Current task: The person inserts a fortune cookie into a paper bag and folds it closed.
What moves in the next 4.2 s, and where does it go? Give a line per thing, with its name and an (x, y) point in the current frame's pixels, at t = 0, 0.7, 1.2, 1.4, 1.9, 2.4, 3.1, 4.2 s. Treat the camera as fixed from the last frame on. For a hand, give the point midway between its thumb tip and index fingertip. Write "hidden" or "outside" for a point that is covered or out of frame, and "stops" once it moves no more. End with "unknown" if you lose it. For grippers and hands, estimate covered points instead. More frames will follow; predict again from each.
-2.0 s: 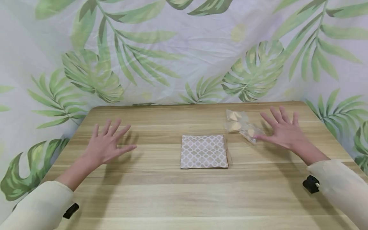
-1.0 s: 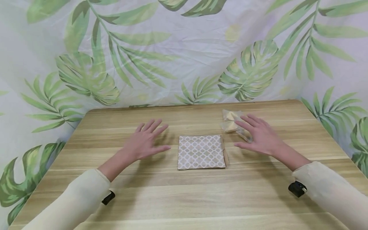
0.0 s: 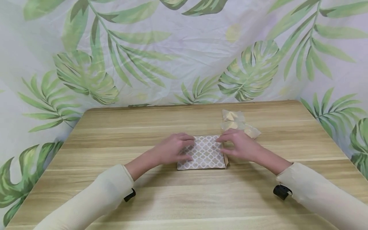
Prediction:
left hand: (187, 150) (181, 152) (178, 153) (177, 152) (183, 151) stops

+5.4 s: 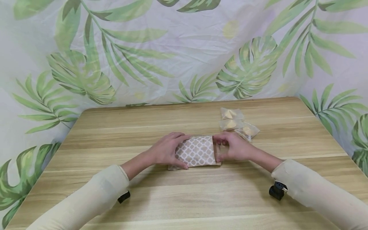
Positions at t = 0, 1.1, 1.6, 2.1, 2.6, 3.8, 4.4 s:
right hand: (207, 148) (210, 145) (220, 137) (230, 130) (236, 127) (241, 129) (239, 128)

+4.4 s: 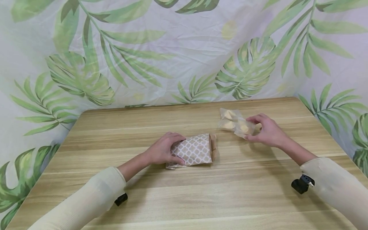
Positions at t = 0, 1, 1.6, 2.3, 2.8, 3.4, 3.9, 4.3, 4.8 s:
wrapped fortune cookie: (244, 128) (230, 136) (223, 140) (220, 142) (219, 144) (217, 146) (215, 147) stops
right hand: (238, 129) (224, 136) (218, 141) (214, 141) (214, 144) (211, 145) stops

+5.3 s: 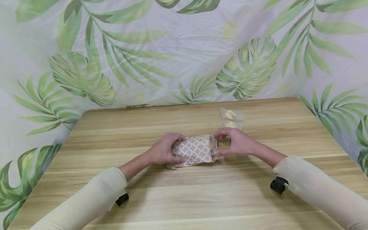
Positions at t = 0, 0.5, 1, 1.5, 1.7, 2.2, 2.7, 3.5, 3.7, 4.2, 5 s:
right hand: (208, 145) (208, 143) (206, 145) (205, 146) (204, 146) (205, 147) (204, 146) (217, 139) (221, 134) (226, 125) (224, 130)

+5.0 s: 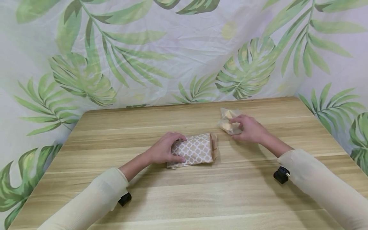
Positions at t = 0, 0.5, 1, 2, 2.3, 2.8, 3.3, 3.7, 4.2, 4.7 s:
wrapped fortune cookie: (228, 127) (228, 130) (228, 130) (228, 133) (228, 133) (229, 135) (226, 137) (223, 140) (221, 142) (220, 142)
right hand: (224, 130) (224, 130) (223, 131) (223, 134) (224, 134) (225, 135) (222, 137) (220, 140) (218, 141) (216, 139)

